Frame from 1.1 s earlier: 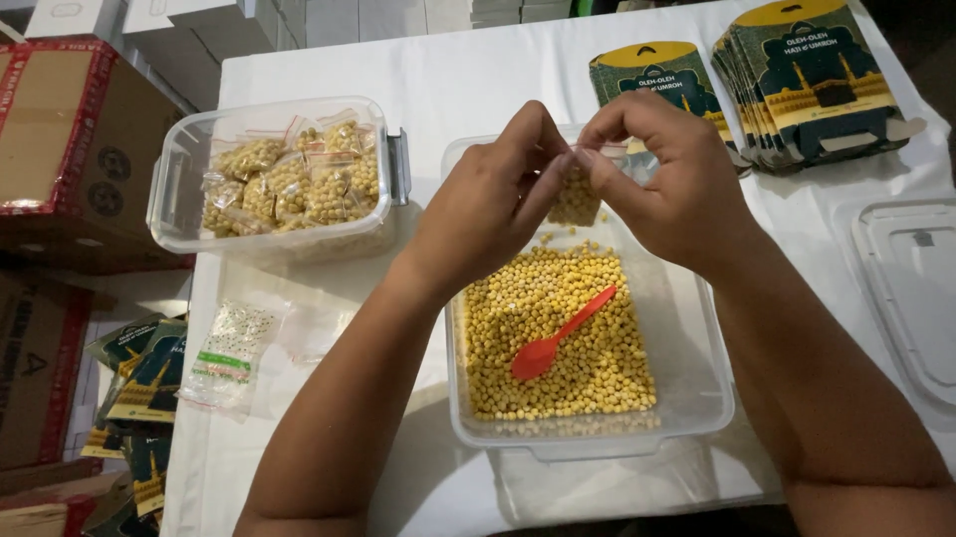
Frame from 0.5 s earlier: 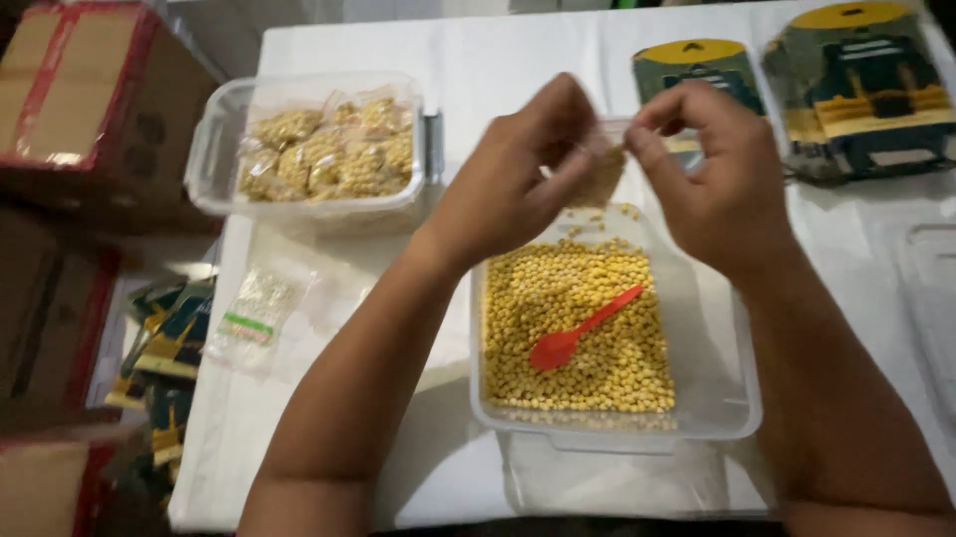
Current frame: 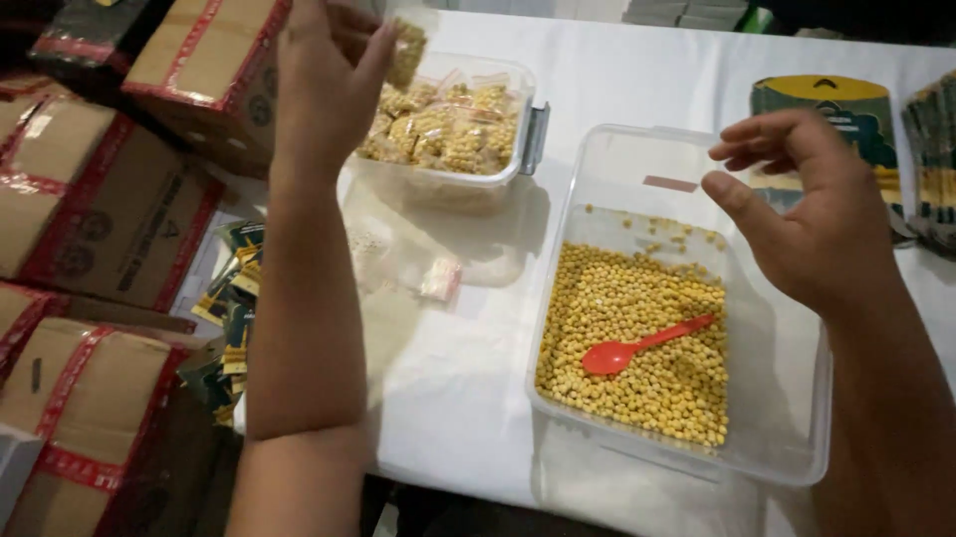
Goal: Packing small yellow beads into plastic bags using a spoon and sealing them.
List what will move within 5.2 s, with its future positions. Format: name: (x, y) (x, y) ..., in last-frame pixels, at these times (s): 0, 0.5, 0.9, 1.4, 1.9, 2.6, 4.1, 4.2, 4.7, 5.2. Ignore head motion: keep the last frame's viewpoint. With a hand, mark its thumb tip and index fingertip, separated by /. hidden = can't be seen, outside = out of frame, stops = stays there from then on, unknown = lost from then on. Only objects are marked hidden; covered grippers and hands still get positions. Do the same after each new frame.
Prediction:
small zip bag filled with yellow beads: (403, 52) (387, 80) (376, 99) stops
small empty clear zip bag: hidden hidden hidden hidden (675, 199) hidden (736, 180) (733, 188) (713, 174) (695, 162)
left hand: (399, 35)/(372, 12) (417, 128)/(405, 86) (406, 299)/(406, 266) (398, 287)/(392, 293) (649, 187)/(638, 180) (742, 204)/(690, 206) (744, 212)/(764, 146) (742, 210)/(762, 160) (749, 213)/(777, 166) (722, 199)/(721, 132)
right hand: (713, 178)/(731, 141) (701, 181)/(709, 157) (699, 187)/(712, 153) (699, 190)/(710, 158) (695, 242)/(696, 215) (712, 196)/(715, 212) (743, 182)/(747, 191) (732, 183)/(751, 177) (734, 183)/(765, 192) (763, 214)/(762, 221)

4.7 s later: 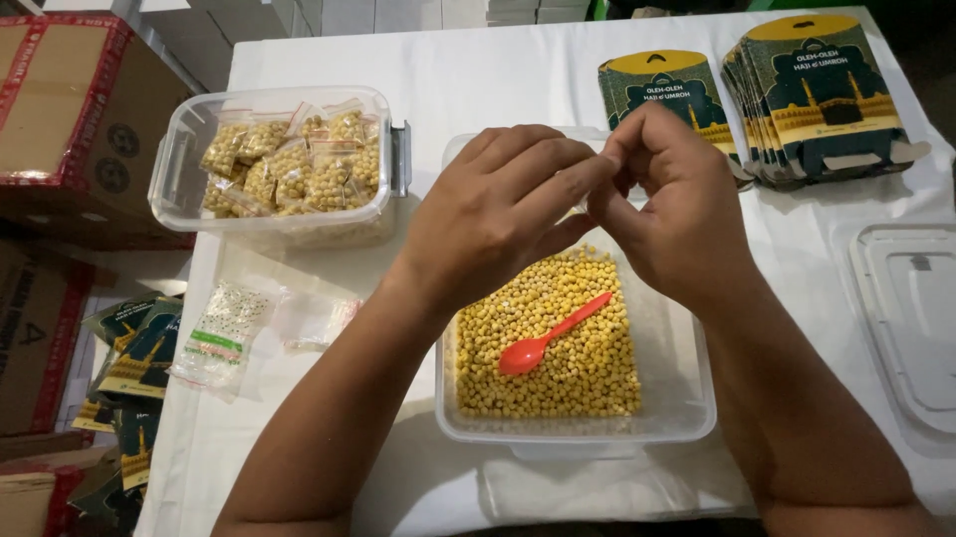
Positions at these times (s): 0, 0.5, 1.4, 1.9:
small empty clear zip bag: (564, 170) (547, 160) (542, 167) (546, 171)
red plastic spoon: (544, 342) (544, 342) (508, 305) (539, 327)
left hand: (603, 200)/(610, 155) (580, 191)/(561, 129) (570, 186)/(557, 134) (575, 190)/(558, 138)
right hand: (584, 175)/(611, 179) (618, 197)/(619, 204) (544, 298)/(546, 307) (557, 317)/(571, 329)

